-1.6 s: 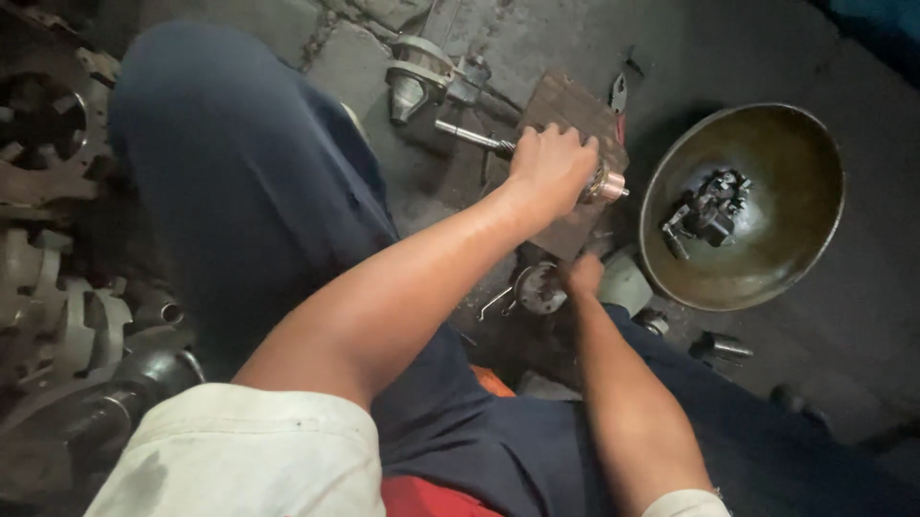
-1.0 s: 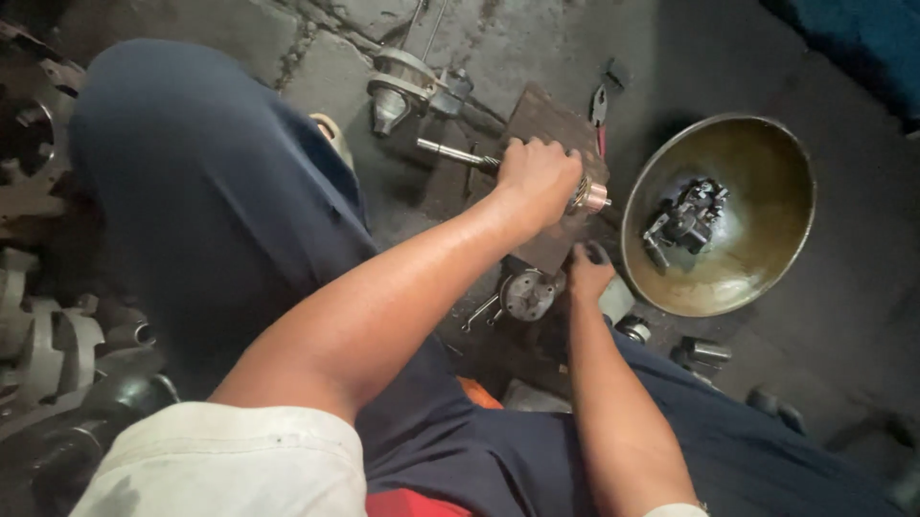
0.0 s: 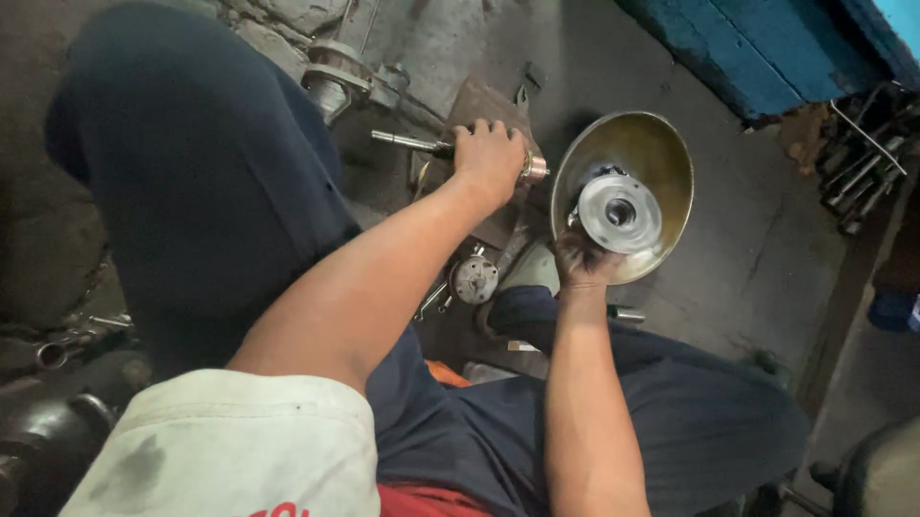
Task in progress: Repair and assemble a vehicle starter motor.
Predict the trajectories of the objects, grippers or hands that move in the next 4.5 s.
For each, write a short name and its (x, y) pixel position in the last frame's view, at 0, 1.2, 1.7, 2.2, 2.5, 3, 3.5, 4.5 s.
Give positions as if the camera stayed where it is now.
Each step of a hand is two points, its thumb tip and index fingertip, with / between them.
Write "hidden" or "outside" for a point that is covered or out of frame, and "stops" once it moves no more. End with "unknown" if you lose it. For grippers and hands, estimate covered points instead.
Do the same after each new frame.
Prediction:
starter motor armature with shaft and copper commutator: (492, 158) (495, 156) (495, 150) (494, 146) (490, 150) (569, 151) (619, 147) (628, 151)
round metal end plate with central bushing: (620, 214) (573, 168) (569, 164) (569, 159) (572, 156) (667, 88) (751, 88) (756, 107)
left hand: (505, 178)/(509, 136) (502, 175)/(513, 139) (505, 173)/(516, 132) (499, 170)/(513, 132) (495, 175)/(507, 141) (594, 194)/(575, 113) (643, 202)/(639, 87) (655, 210)/(650, 83)
right hand: (629, 211)/(615, 193) (572, 184)/(565, 182) (565, 181)/(552, 192) (557, 174)/(554, 179) (562, 179)/(552, 183) (660, 144)/(672, 105) (709, 149)/(824, 91) (719, 152)/(847, 106)

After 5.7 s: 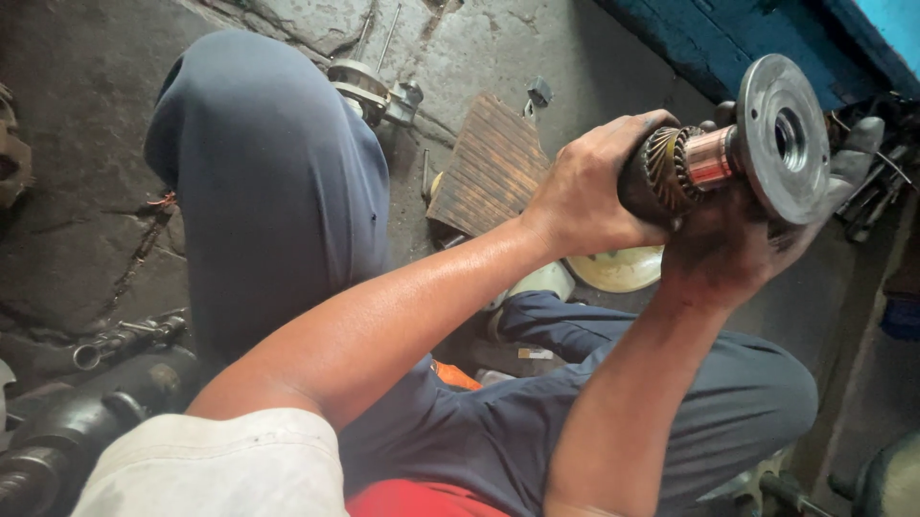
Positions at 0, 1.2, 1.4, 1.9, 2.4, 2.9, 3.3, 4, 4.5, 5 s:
starter motor armature with shaft and copper commutator: (645, 175) (516, 186) (514, 183) (516, 183) (512, 178) (521, 157) (536, 153) stops
round metal end plate with central bushing: (783, 139) (540, 259) (543, 257) (539, 231) stops
left hand: (672, 227)/(670, 114) (516, 199)/(521, 172) (507, 212)/(515, 177) (520, 217)/(521, 169) (528, 203)/(527, 184) (528, 214)/(540, 182) (535, 204)/(548, 179) (535, 210)/(554, 188) (541, 208)/(547, 183) (537, 202)/(552, 181)
right hand: (741, 195)/(838, 138) (525, 261)/(532, 281) (524, 263)/(532, 278) (561, 245)/(559, 248) (811, 110)/(824, 99) (622, 234)/(624, 189) (595, 216)/(605, 161) (583, 214)/(590, 157) (593, 219)/(593, 158) (589, 225)/(591, 161)

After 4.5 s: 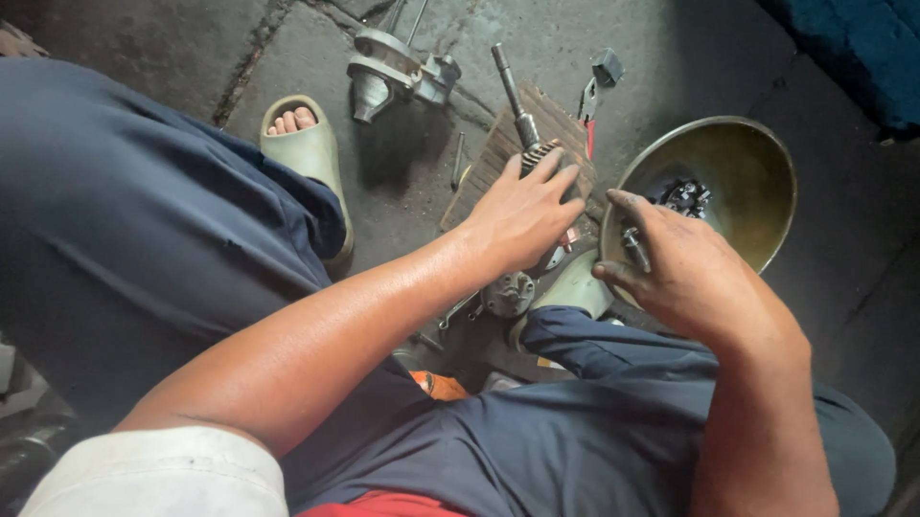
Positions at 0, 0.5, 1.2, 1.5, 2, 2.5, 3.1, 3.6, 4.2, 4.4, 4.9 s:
left hand: (555, 237)/(566, 208) (551, 230)/(571, 206) (561, 238)/(570, 202) (553, 206)/(581, 148) (547, 141)/(547, 62) (532, 197)/(571, 143) (531, 149)/(567, 59) (505, 115)/outside (506, 128)/(513, 15) (503, 129)/(509, 18) (504, 122)/outside
right hand: (603, 275)/(613, 197) (598, 281)/(610, 201) (600, 286)/(611, 202) (587, 263)/(626, 152) (664, 150)/(705, 112) (608, 156)/(641, 109) (608, 142)/(729, 99) (701, 161)/(856, 149) unknown

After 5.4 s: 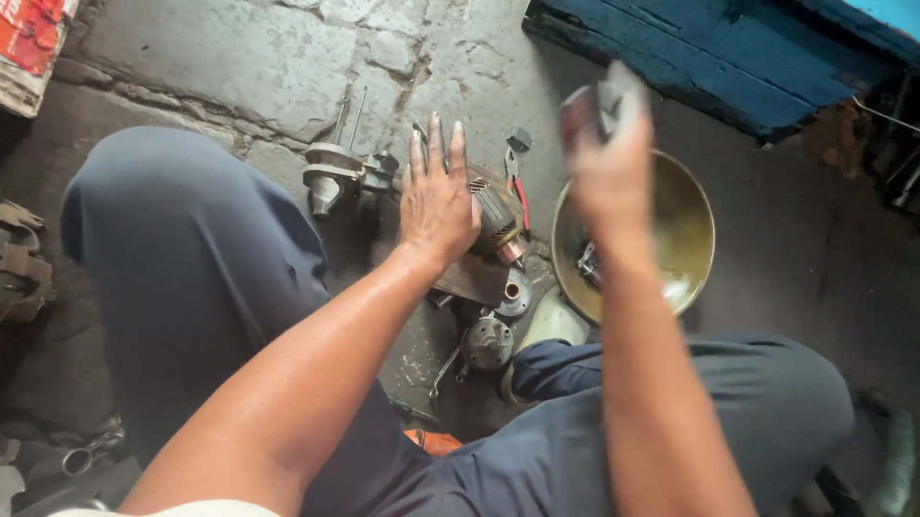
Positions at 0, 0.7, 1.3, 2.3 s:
left hand: (469, 199)/(454, 121) (474, 234)/(490, 175) (473, 210)/(472, 158) (477, 214)/(478, 179)
right hand: (570, 103)/(616, 68) (490, 207)/(515, 178) (515, 168)/(543, 149) (521, 178)/(518, 178)

